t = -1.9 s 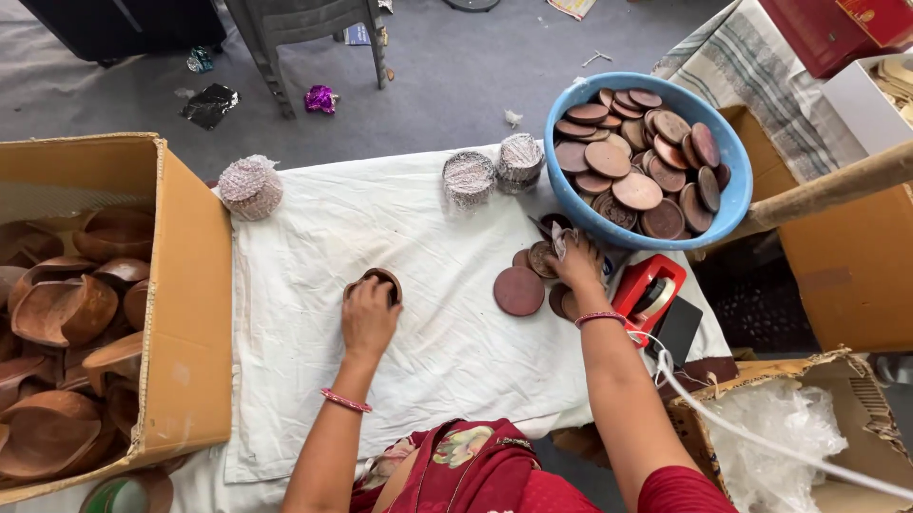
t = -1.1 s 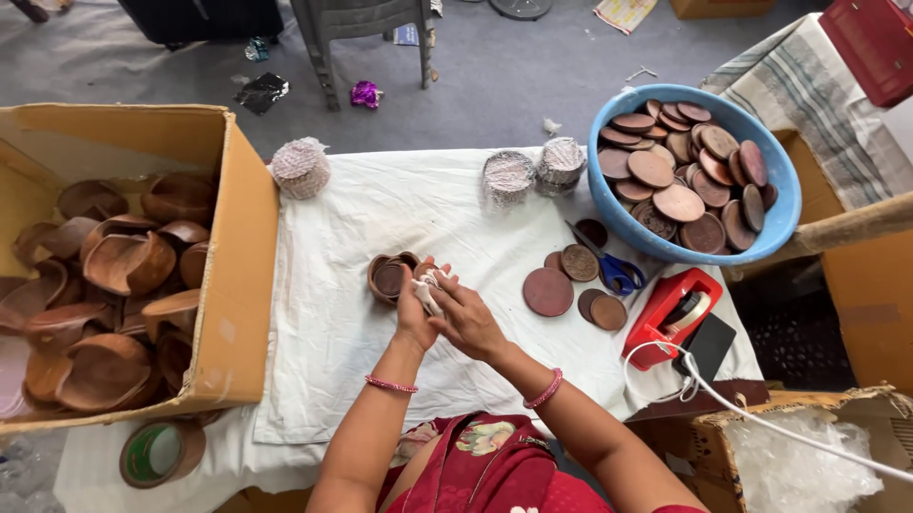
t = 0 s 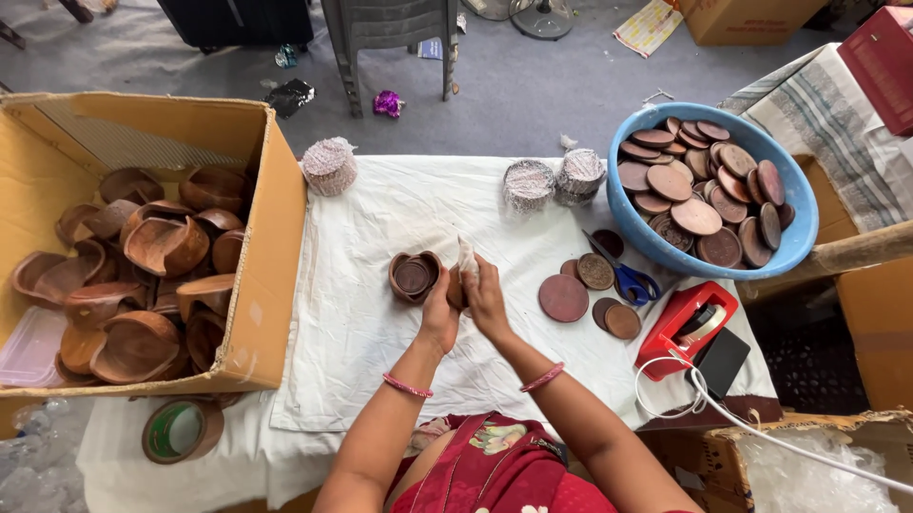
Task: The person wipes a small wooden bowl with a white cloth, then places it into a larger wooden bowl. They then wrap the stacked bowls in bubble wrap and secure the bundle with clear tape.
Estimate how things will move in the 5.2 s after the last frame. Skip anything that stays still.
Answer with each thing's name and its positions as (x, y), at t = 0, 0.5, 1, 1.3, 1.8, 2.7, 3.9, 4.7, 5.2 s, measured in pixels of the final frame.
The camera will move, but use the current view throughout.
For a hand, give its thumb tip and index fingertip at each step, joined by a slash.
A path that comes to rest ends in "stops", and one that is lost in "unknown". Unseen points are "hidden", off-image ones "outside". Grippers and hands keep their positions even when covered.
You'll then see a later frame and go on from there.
white wiping cloth: (466, 261) (447, 279) (434, 286) (449, 276) (450, 268) (440, 279) (463, 283) (468, 296) (474, 280)
reddish brown wooden disc: (456, 288) (453, 288) (448, 288) (446, 288) (451, 277) (447, 263) (460, 280) (462, 268) (460, 269)
left hand: (440, 271)/(458, 264) (433, 268)/(466, 258) (427, 263)/(454, 253) (426, 269)/(452, 255) (427, 257)/(431, 256) (413, 250)/(455, 240) (448, 258)/(466, 259) (458, 278)/(457, 273) (461, 280)/(459, 274)
right hand: (467, 272)/(472, 253) (457, 287)/(456, 261) (445, 305)/(437, 287) (463, 280)/(457, 263) (457, 273)/(454, 258) (436, 305)/(428, 285) (472, 266)/(472, 258) (480, 268)/(475, 264) (480, 263)/(476, 260)

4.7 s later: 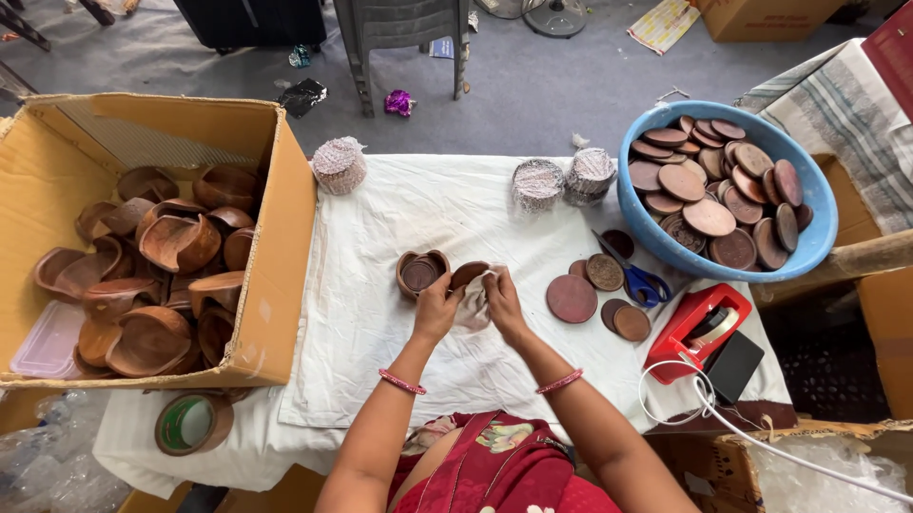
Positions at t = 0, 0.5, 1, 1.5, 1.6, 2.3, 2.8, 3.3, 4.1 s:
white wiping cloth: (475, 302) (481, 286) (475, 289) (461, 287) (468, 286) (483, 301) (498, 300) (497, 302) (450, 320)
reddish brown wooden disc: (468, 275) (466, 277) (465, 284) (468, 287) (469, 287) (474, 291) (479, 298) (485, 305) (442, 282)
left hand: (464, 284)/(464, 279) (468, 286)/(465, 280) (460, 284)/(464, 275) (454, 294)/(457, 285) (459, 286)/(459, 282) (475, 291)/(477, 282) (491, 301)/(490, 294) (482, 303)/(482, 302) (441, 284)/(436, 280)
right hand: (487, 274)/(482, 270) (486, 270)/(483, 266) (481, 289)/(472, 272) (469, 287)/(461, 275) (475, 290)/(466, 272) (486, 285)/(484, 278) (509, 302)/(499, 287) (504, 299)/(491, 291) (466, 283)/(460, 285)

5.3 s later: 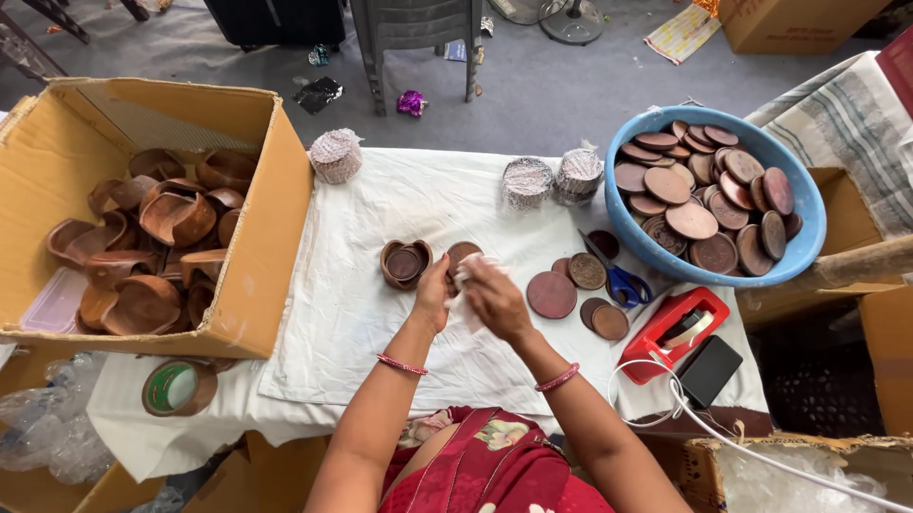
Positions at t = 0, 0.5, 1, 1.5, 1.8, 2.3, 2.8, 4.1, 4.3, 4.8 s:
white wiping cloth: (469, 282) (478, 250) (453, 252) (466, 252) (469, 263) (450, 270) (456, 255) (462, 255) (468, 246) (473, 273)
reddish brown wooden disc: (462, 259) (463, 250) (457, 256) (450, 263) (457, 248) (442, 254) hidden hidden hidden (457, 257)
left hand: (446, 255)/(463, 256) (449, 246)/(463, 249) (437, 247)/(458, 237) (443, 247)/(466, 244) (453, 252)/(455, 243) (436, 249)/(463, 239) (436, 248)/(455, 237) (440, 240)/(467, 239) (469, 255)/(476, 255) (460, 273)/(463, 263)
right hand: (469, 290)/(466, 276) (479, 254)/(481, 241) (445, 278)/(440, 251) (470, 266)/(471, 242) (478, 263)/(481, 246) (448, 299)/(441, 279) (446, 284)/(440, 263) (454, 285)/(446, 266) (472, 253)/(474, 234) (477, 261)/(477, 247)

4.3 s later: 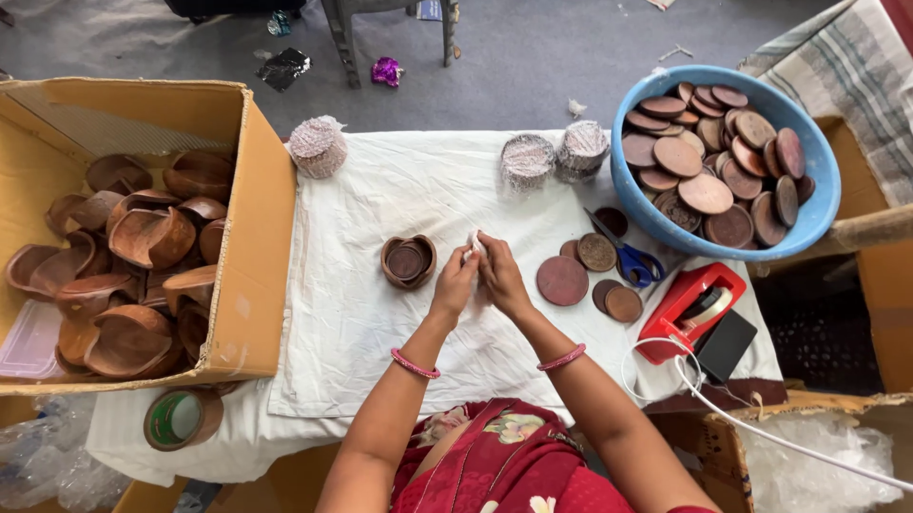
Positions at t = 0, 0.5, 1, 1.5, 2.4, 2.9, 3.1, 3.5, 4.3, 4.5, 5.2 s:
white wiping cloth: (474, 247) (482, 276) (476, 277) (614, 291) (614, 268) (571, 280) (537, 283) (499, 249) (480, 268) (485, 259) (479, 269)
notched wooden holder bowl: (408, 261) (408, 261) (408, 261) (408, 261) (425, 264) (464, 267) (475, 272) stops
reddish brown wooden disc: hidden (472, 271) (468, 276) (401, 252) (424, 258) (467, 272) (467, 272) hidden hidden hidden hidden
very dark wooden disc: (608, 295) (608, 295) (608, 295) (608, 295) (580, 268) (565, 254) (531, 251) (488, 261) (468, 252) stops
light brown wooden disc: (622, 304) (622, 304) (622, 304) (614, 307) hidden hidden (604, 288) stops
left hand: (475, 255)/(481, 253) (468, 276)/(470, 265) (469, 281)/(467, 274) (397, 264)/(378, 236) (396, 265)/(397, 241) (435, 270)/(436, 247) (460, 267)/(453, 250) (470, 251)/(488, 240) (446, 243)/(465, 226) (462, 249)/(483, 235) (446, 246)/(467, 232)
right hand: (479, 254)/(479, 234) (485, 263)/(484, 249) (480, 273)/(477, 255) (606, 297)/(608, 280) (609, 274)/(616, 264) (582, 253)/(582, 254) (549, 253)/(545, 254) (506, 260)/(500, 237) (478, 292)/(479, 264) (486, 279)/(479, 256) (486, 285)/(484, 258)

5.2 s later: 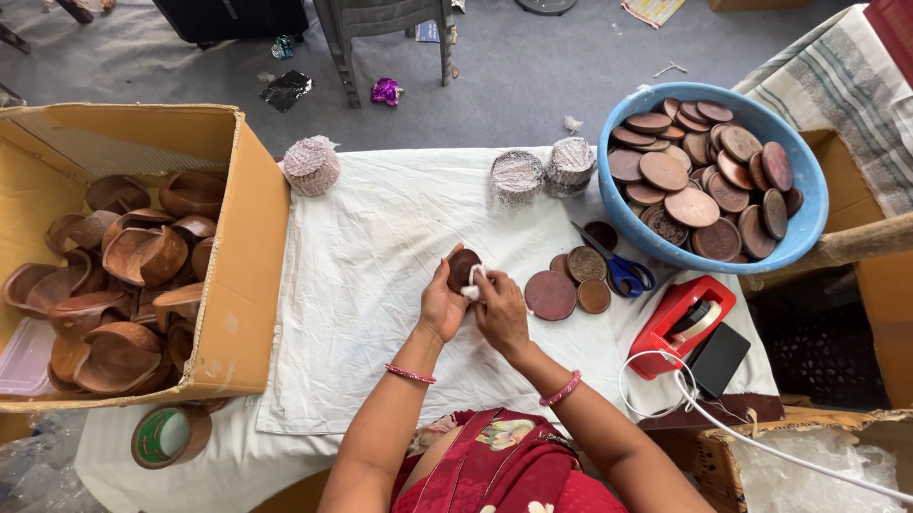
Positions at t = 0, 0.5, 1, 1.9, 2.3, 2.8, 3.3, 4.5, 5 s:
white wiping cloth: (474, 282) (477, 279) (478, 274) (481, 317) (478, 287) (466, 279) (476, 267) (465, 279) (471, 270)
left hand: (441, 259)/(462, 246) (448, 261)/(469, 248) (453, 264)/(466, 250) (448, 273)/(460, 270) (441, 263)/(470, 252) stops
right hand: (481, 298)/(478, 271) (478, 296)/(473, 275) (480, 290)/(477, 264) (482, 287)/(489, 268) (477, 308)/(463, 284) (468, 306)/(453, 279) (459, 293)/(454, 263) (473, 300)/(462, 280) (474, 292)/(463, 272)

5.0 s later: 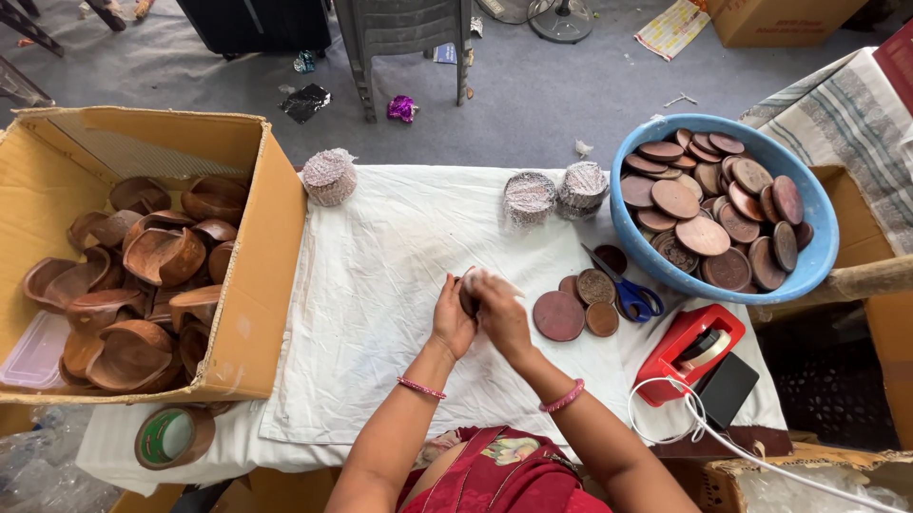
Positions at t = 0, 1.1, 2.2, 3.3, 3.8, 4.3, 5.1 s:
white wiping cloth: (478, 279) (468, 295) (475, 289) (479, 305) (504, 332) (599, 312) (491, 307)
light brown wooden disc: (602, 319) (602, 319) (602, 319) (602, 319) (602, 319) (599, 316) (489, 304)
left hand: (448, 275)/(478, 266) (455, 269)/(481, 278) (450, 283)/(470, 270) (442, 278)/(464, 269) (445, 276)/(455, 266) (487, 319)/(481, 289) (468, 279)/(492, 274)
right hand: (480, 301)/(470, 281) (484, 304)/(478, 284) (475, 306)/(473, 287) (475, 311)/(475, 300) (507, 316)/(499, 310) (587, 331)/(601, 300) (498, 331)/(491, 314)

